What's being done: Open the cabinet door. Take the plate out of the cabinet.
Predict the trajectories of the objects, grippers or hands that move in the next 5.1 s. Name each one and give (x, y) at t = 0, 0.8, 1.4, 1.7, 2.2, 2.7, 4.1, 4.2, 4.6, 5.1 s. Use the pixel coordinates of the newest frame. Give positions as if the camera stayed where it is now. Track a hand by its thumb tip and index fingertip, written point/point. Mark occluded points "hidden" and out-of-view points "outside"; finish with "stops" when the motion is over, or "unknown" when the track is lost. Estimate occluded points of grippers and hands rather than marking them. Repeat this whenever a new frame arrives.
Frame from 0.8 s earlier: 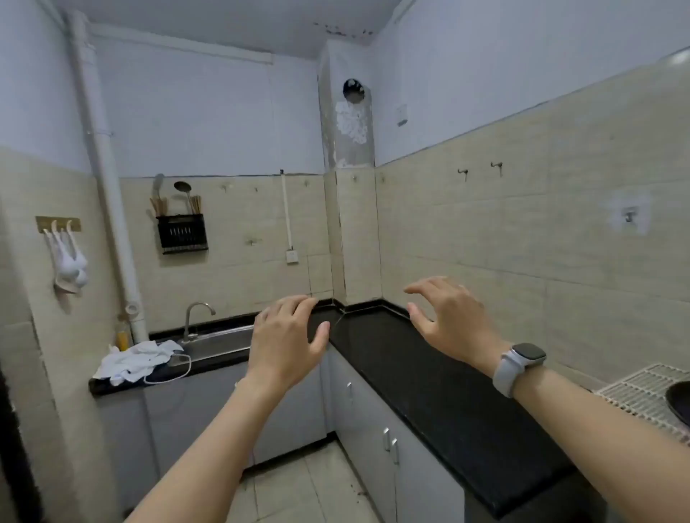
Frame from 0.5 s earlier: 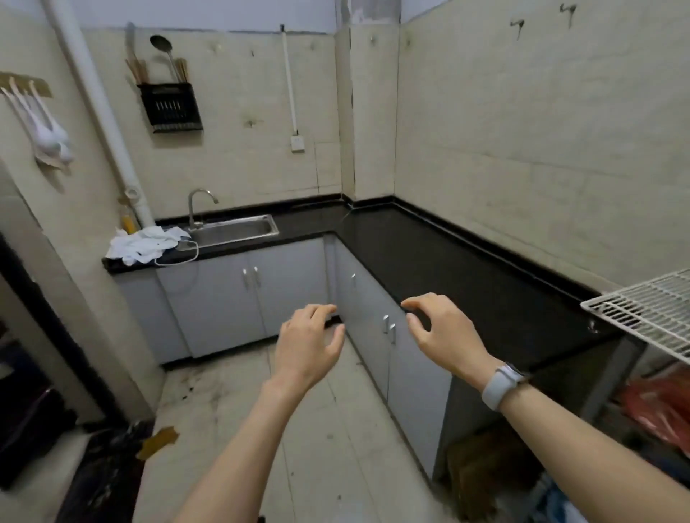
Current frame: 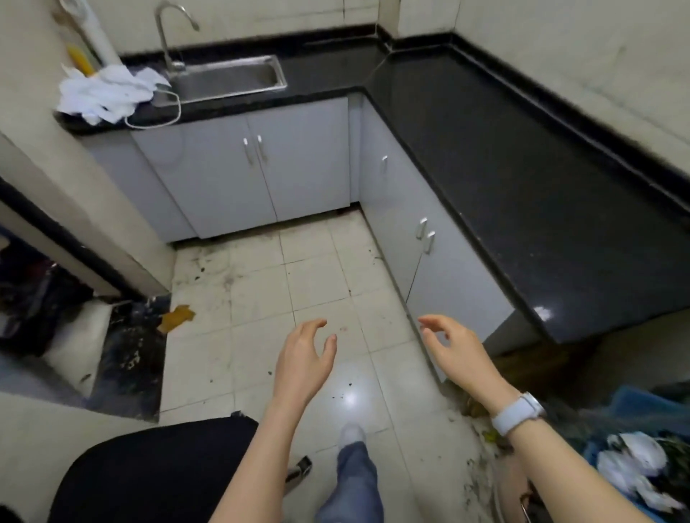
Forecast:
gray cabinet door: (376, 178) (376, 178) (376, 178) (376, 178) (378, 166) (375, 159) (325, 120) stops
left hand: (331, 333)/(325, 319) (328, 146)/(324, 148) (336, 104)/(338, 107) (362, 116)/(366, 121) (379, 159)/(382, 163) (371, 161)/(374, 164) (330, 125)/(338, 118) (343, 137)/(352, 131) (371, 175)/(381, 170) (372, 178)/(381, 174)
right hand: (421, 327)/(414, 314) (370, 143)/(368, 145) (365, 110)/(366, 113) (380, 124)/(390, 122) (382, 166)/(400, 164) (381, 173)/(399, 165) (340, 149)/(341, 149) (352, 156)/(354, 156) (388, 175)/(386, 176) (396, 171)/(397, 168)

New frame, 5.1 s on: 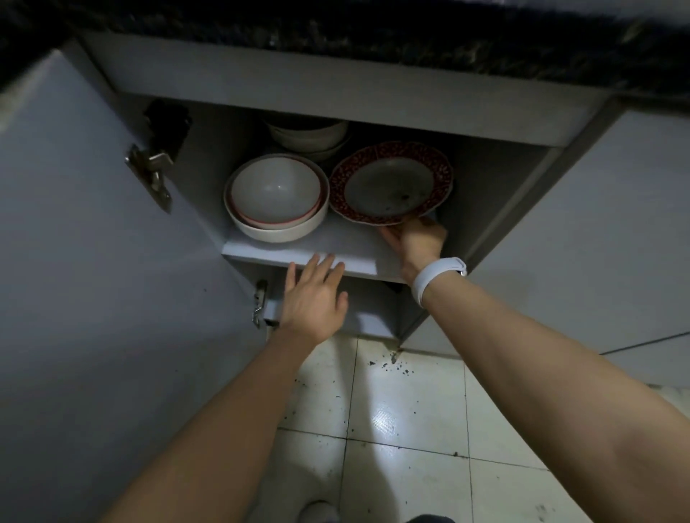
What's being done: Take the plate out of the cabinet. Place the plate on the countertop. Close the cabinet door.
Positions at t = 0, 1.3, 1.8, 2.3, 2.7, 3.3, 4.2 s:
white plate with red patterned rim: (390, 184) hidden hidden outside outside outside hidden

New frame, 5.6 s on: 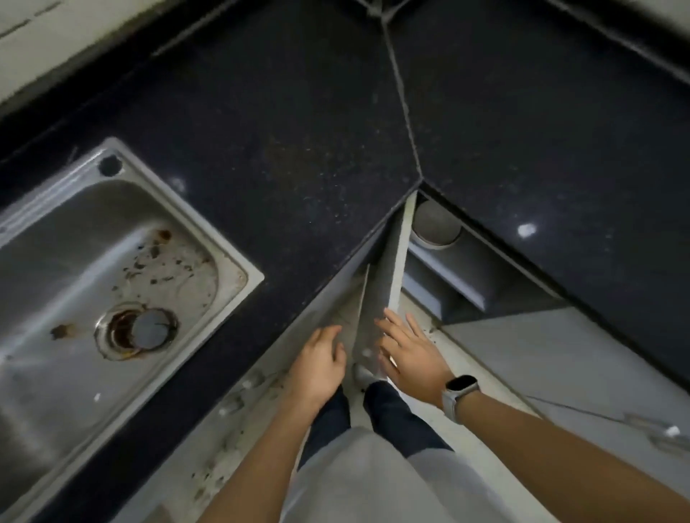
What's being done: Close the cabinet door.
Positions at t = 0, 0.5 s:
gray cabinet door: (386, 286) (463, 267)
left hand: (339, 343)/(338, 323) (437, 300)/(473, 270)
right hand: (383, 353)/(386, 353) (494, 340)/(482, 311)

